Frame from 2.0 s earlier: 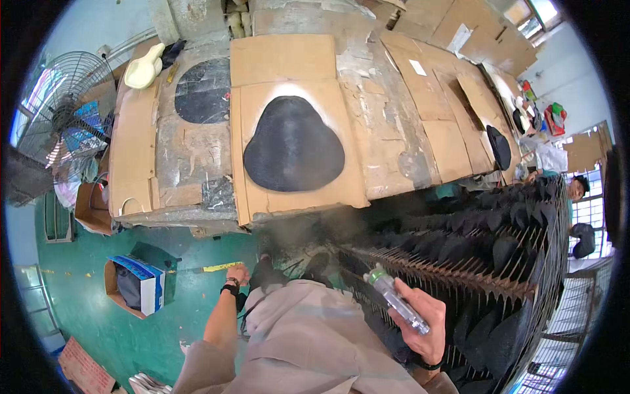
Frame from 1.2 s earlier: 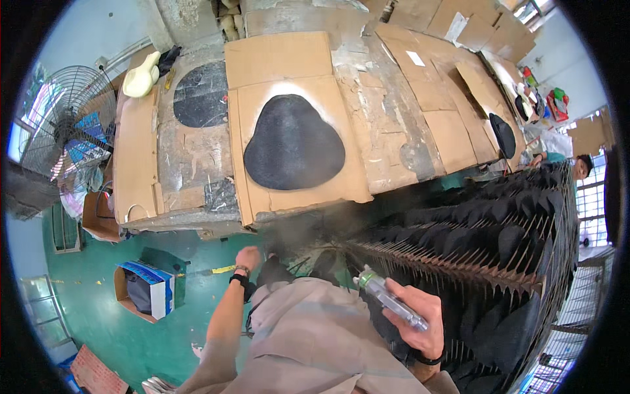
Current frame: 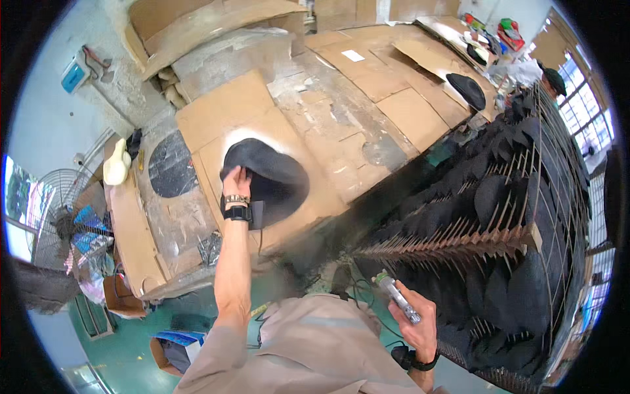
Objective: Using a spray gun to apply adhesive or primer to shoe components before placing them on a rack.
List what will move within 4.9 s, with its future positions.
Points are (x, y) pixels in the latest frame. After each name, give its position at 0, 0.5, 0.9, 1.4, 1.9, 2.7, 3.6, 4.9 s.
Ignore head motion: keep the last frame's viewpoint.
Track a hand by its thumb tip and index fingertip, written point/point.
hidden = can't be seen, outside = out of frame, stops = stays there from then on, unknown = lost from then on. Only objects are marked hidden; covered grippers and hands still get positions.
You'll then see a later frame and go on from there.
metal spray gun with green collar: (397, 297) (403, 301) (410, 304) (401, 309) (394, 311) (369, 303) (371, 272) (370, 255)
black pear-shaped sheet: (264, 167) (367, 22) hidden hidden (597, 272) hidden hidden hidden
left hand: (237, 167)/(235, 167) outside unknown
right hand: (392, 309)/(398, 284) (405, 310)/(416, 290) (405, 318)/(416, 298) (397, 313)/(410, 301) (390, 320)/(403, 306) (368, 317)/(366, 288) (370, 285)/(366, 250) (371, 268)/(367, 236)

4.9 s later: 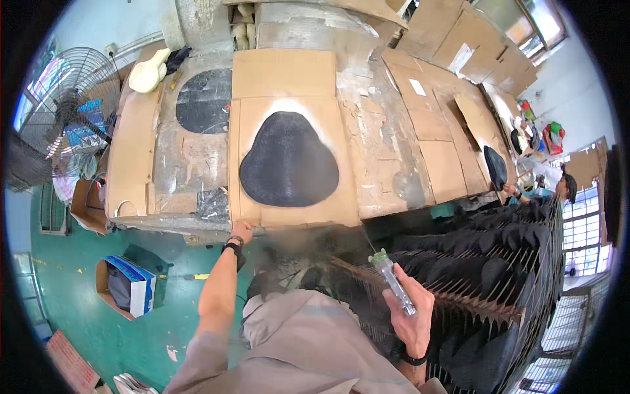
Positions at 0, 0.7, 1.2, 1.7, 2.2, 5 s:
metal spray gun with green collar: (393, 282) (387, 303) (395, 309) (376, 308) (390, 321) (393, 332)
left hand: (247, 231)/(248, 227) (246, 232)/(248, 227) (244, 231)/(246, 227) (243, 231)/(247, 228) (258, 193)/(249, 188) (232, 289)/(234, 292)
right hand: (388, 294)/(398, 265) (383, 315)/(390, 282) (389, 320)/(396, 289) (378, 319)/(384, 288) (382, 333)/(395, 308) (383, 342)/(393, 317)

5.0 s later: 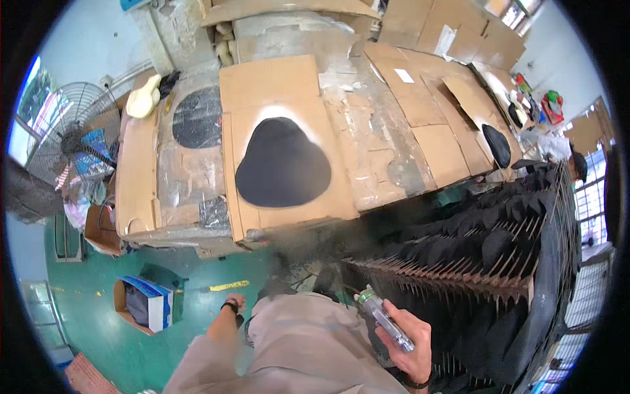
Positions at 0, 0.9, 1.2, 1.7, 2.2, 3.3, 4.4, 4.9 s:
metal spray gun with green collar: (384, 319) (392, 281) (393, 302) (360, 258) (370, 259) (369, 278) (381, 309) (373, 313)
black pear-shaped sheet: (282, 166) (282, 166) (282, 166) (282, 166) (282, 166) (282, 166) (287, 160) (402, 79)
left hand: (248, 292)/(251, 295) (254, 275)/(257, 272) (254, 281)/(257, 280) (257, 274)/(261, 273) (257, 282)/(262, 284) (266, 246)/(267, 244) (259, 164)/(259, 163) (271, 31)/(286, 27)
right hand: (374, 330)/(382, 303) (382, 292)/(395, 261) (389, 314)/(396, 283) (359, 273)/(360, 237) (368, 271)/(372, 239) (364, 294)/(372, 262) (373, 321)/(387, 291) (368, 325)/(382, 299)

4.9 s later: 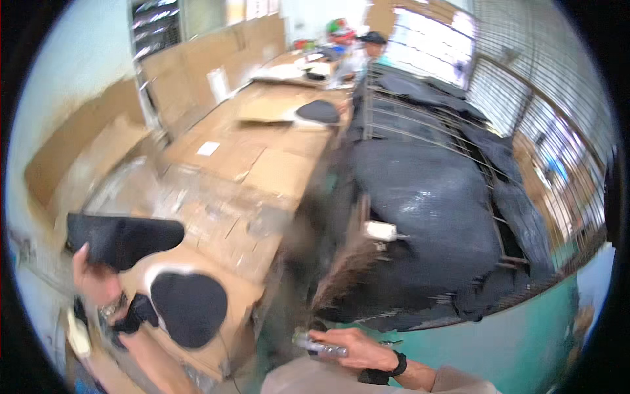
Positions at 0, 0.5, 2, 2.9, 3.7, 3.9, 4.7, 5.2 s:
metal spray gun with green collar: (319, 346) (343, 332) (321, 343) (295, 323) (256, 326) (273, 324) (287, 344) (296, 325)
black pear-shaped sheet: (123, 239) (273, 83) hidden hidden hidden hidden hidden hidden
left hand: (81, 246)/(85, 234) (200, 1)/(209, 0) outside (268, 389)/(270, 386) (269, 388)/(274, 388) (276, 388)/(282, 390) (265, 383)/(271, 383) (276, 381)/(281, 382)
right hand: (327, 354)/(312, 332) (343, 344)/(339, 322) (329, 352)/(307, 335) (302, 335)/(283, 311) (264, 335)/(243, 315) (280, 332)/(261, 311) (297, 350)/(270, 331) (306, 337)/(281, 316)

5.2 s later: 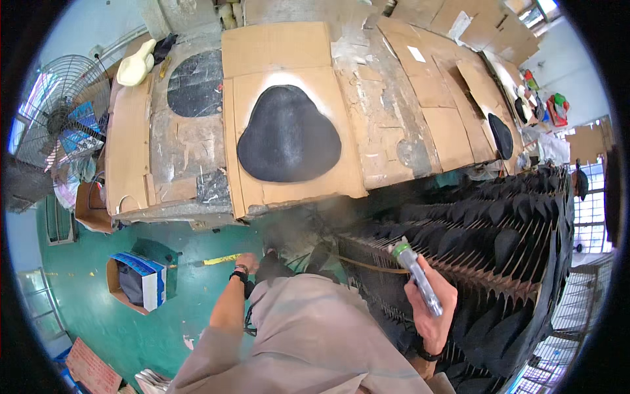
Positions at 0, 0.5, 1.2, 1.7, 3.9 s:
metal spray gun with green collar: (416, 278) (409, 281) (402, 304) (394, 297) outside
black pear-shaped sheet: (288, 138) (288, 138) (292, 136) (312, 120) hidden
left hand: (255, 258)/(257, 262) (260, 211)/(259, 209) (257, 162)/(252, 158) (292, 89)/(297, 86) unknown
right hand: (406, 293)/(418, 261) (401, 294)/(415, 263) (394, 315)/(408, 287) (388, 310)/(401, 286) unknown

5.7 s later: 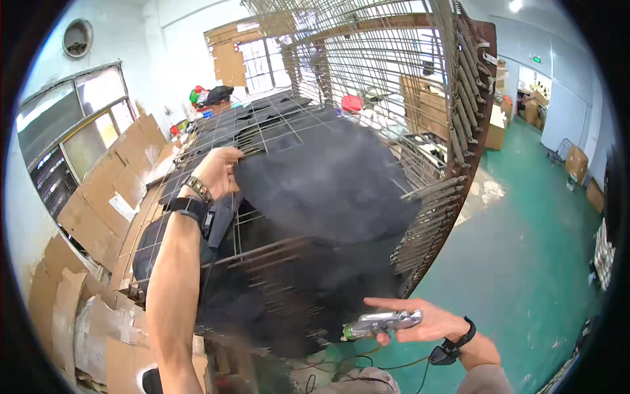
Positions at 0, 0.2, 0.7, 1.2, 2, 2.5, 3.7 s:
metal spray gun with green collar: (382, 323) (363, 337) (286, 368) (229, 390) outside (174, 390) (174, 385)
black pear-shaped sheet: (330, 182) (317, 187) (317, 187) hidden hidden hidden hidden
left hand: (238, 146)/(245, 147) (217, 109)/(216, 114) (108, 311)/(103, 273) outside outside outside outside
right hand: (395, 339)/(370, 299) (369, 351)/(345, 317) (301, 370)/(271, 360) outside/(218, 385) outside (180, 389)/(170, 389) (184, 390)/(165, 381)

